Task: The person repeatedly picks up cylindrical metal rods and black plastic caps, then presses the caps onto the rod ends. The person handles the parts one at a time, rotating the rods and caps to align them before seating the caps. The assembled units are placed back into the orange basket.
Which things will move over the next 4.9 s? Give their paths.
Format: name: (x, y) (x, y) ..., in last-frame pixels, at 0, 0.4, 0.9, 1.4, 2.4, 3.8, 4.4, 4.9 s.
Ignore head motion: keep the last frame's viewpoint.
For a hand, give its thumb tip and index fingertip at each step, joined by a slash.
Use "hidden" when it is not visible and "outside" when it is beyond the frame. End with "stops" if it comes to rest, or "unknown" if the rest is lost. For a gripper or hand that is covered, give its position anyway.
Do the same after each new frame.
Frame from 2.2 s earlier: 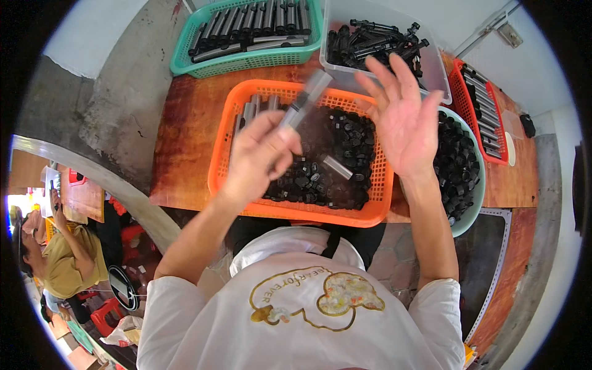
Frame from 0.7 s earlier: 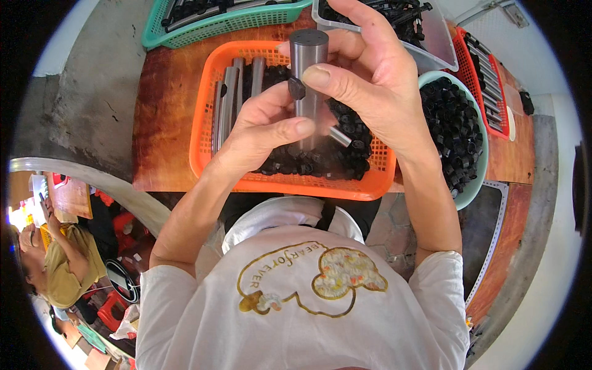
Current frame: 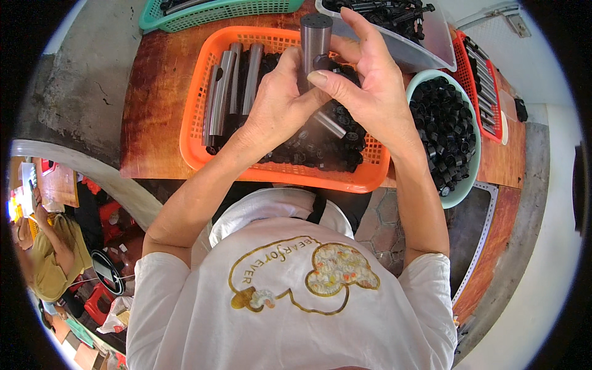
metal tube with black end cap and button: (314, 57) (310, 59) (318, 63) (312, 56) (307, 57) (347, 86) (350, 88) (352, 88)
short metal cylindrical tool: (329, 124) (329, 124) (329, 124) (344, 121) (377, 116) (432, 61) (425, 55) (421, 57)
left hand: (333, 87)/(312, 58) (324, 90)/(322, 64) (332, 91)/(330, 64) (328, 82)/(319, 72) (325, 72)/(313, 62) (344, 111)/(340, 88) (351, 112)/(342, 90) (350, 113)/(343, 90)
right hand: (309, 59)/(347, 11) (314, 88)/(345, 26) (339, 82)/(352, 32) (332, 124)/(329, 114) (378, 103)/(359, 109) (428, 99)/(417, 69) (425, 91)/(418, 64) (427, 90)/(421, 64)

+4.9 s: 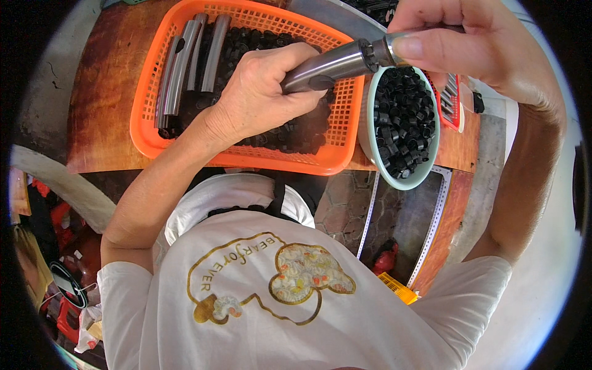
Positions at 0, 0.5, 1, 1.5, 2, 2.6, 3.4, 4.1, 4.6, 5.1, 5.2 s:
metal tube with black end cap and button: (327, 67) (327, 65) (326, 66) (328, 67) (328, 63) (334, 71) (333, 72) (329, 75) (302, 49) outside outside
short metal cylindrical tool: (418, 44) (423, 46) (419, 43) (421, 45) (411, 37) (413, 55) (402, 54) (399, 60) (417, 49) (268, 109) (264, 106)
left hand: (323, 92)/(318, 67) (320, 88)/(316, 66) (319, 82)/(316, 63) (317, 83)/(315, 65) (316, 82)/(314, 61) (320, 90)/(316, 66) (315, 89)/(311, 67) (307, 93)/(308, 62) (292, 75)/(275, 39) outside outside
right hand: (417, 76)/(410, 51) (419, 81)/(415, 59) (418, 83)/(418, 64) (417, 86)/(420, 68) (411, 83)/(415, 67) (401, 77)/(415, 68) (384, 86)/(396, 76) (385, 81)/(394, 73) (404, 72)/(408, 61) (265, 114)/(280, 102) (263, 119)/(276, 106)

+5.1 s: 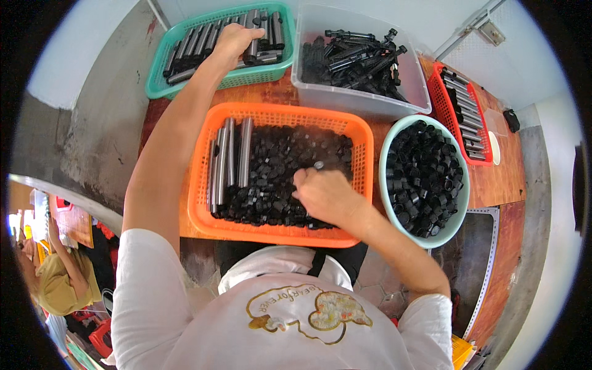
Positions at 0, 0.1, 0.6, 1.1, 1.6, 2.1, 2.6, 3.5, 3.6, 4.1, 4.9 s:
metal tube with black end cap and button: (253, 35) (257, 27) (263, 25) hidden hidden hidden hidden hidden hidden hidden hidden
hollow metal tube with side hole: (245, 153) (245, 153) (245, 153) (245, 153) (250, 148) (286, 180) (270, 149) (270, 147) (271, 148) (272, 148) (259, 141)
long black plastic insert: hidden hidden hidden hidden hidden hidden hidden hidden hidden (372, 57) (309, 151)
left hand: (264, 30)/(253, 36) (265, 25)/(251, 36) (272, 27)/(257, 30) (258, 23)/(253, 31) (194, 103)/(201, 100) (256, 127)/(293, 164) (283, 135)/(283, 135) (267, 114)/(274, 135) (270, 115)/(275, 135) (277, 122)/(279, 134) (269, 114)/(273, 109)
right hand: (297, 195)/(308, 184) (296, 200)/(306, 188) (293, 205)/(302, 189) (306, 191)/(313, 183) (248, 163)/(268, 124) (306, 171)/(291, 140) (298, 192)/(305, 163) (372, 66)/(380, 64) (360, 65)/(379, 61) (371, 60)/(381, 53) (327, 184)/(324, 159)

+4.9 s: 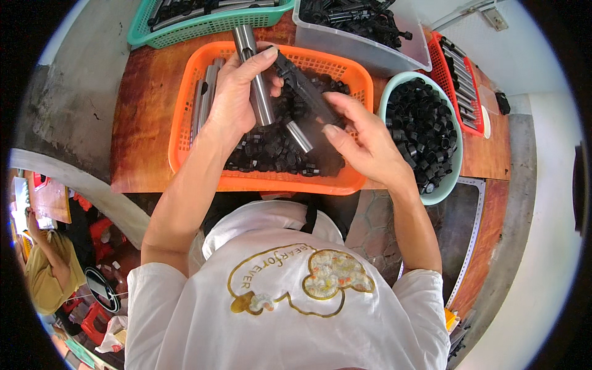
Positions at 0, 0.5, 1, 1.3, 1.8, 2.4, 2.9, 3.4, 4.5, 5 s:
hollow metal tube with side hole: (254, 76) (260, 81) (261, 82) (263, 83) (266, 82) (269, 81) (264, 82) (261, 85) (238, 77) (245, 80)
long black plastic insert: (308, 91) (312, 91) (311, 91) (317, 105) (317, 108) (316, 108) (311, 107) (308, 107) (285, 118) (282, 117)
left hand: (268, 48)/(271, 46) (274, 55)/(281, 51) (277, 56)/(286, 55) (283, 64)/(291, 60) (288, 67)/(296, 62) (291, 71)/(297, 66) (289, 74)/(291, 67) (275, 77)/(282, 70) (187, 32)/(215, 42) (193, 29)/(222, 40)
right hand: (326, 126)/(323, 101) (312, 105)/(308, 86) (311, 105)/(318, 82) (324, 97)/(304, 100) (315, 97)/(298, 114) (315, 100)/(304, 124) (312, 101)/(309, 130) (309, 103)/(303, 128) (295, 125)/(303, 151) (287, 121)/(298, 149)

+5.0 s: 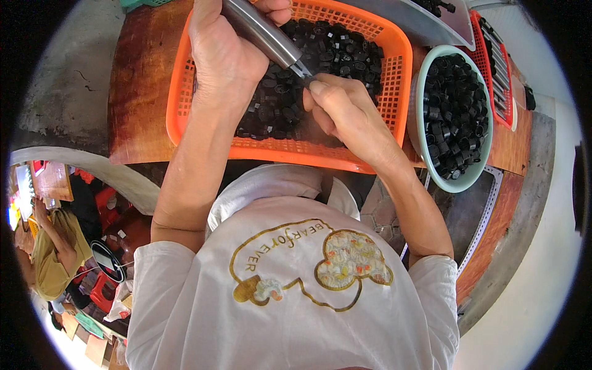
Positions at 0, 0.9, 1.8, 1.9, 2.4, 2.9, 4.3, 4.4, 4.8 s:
hollow metal tube with side hole: (262, 31) (266, 38) (269, 42) (270, 41) (269, 42) (268, 45) (261, 43) (263, 45) (265, 47)
long black plastic insert: (306, 78) (297, 79) (297, 86) (297, 86) (295, 85) (291, 84) (286, 80) (286, 81) (289, 85)
right hand: (313, 84)/(323, 117) (300, 79)/(298, 103) (283, 103)/(286, 89) (283, 104)/(287, 88) (298, 81)/(288, 103) (294, 80)/(293, 103) (287, 83)/(274, 94) (290, 81)/(275, 96) (292, 82)/(283, 101)

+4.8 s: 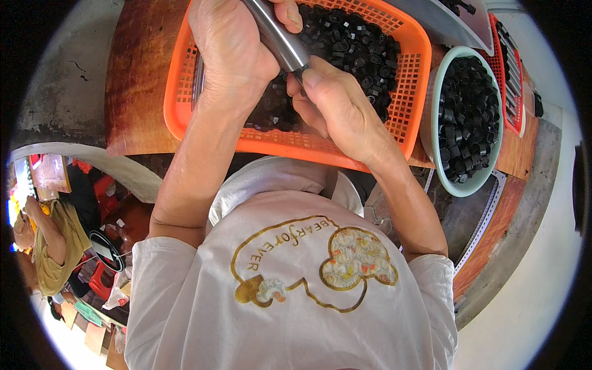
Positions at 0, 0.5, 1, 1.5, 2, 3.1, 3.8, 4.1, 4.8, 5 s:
hollow metal tube with side hole: (277, 34) (280, 36) (283, 37) (283, 38) (284, 39) (283, 41) (285, 43) (282, 42) (283, 42) (269, 32)
long black plastic insert: (301, 77) (302, 79) (304, 79) (302, 78) (303, 78) (301, 79) (302, 80) (300, 79) (309, 85) (305, 83)
right hand: (305, 74)/(293, 94) (311, 71)/(306, 102) (310, 71)/(306, 103) (311, 71)/(305, 104) (307, 76)/(293, 93) (304, 75)/(291, 93) (304, 79)/(292, 95) (303, 75)/(292, 93) (289, 105)/(281, 55) (292, 108)/(284, 51)

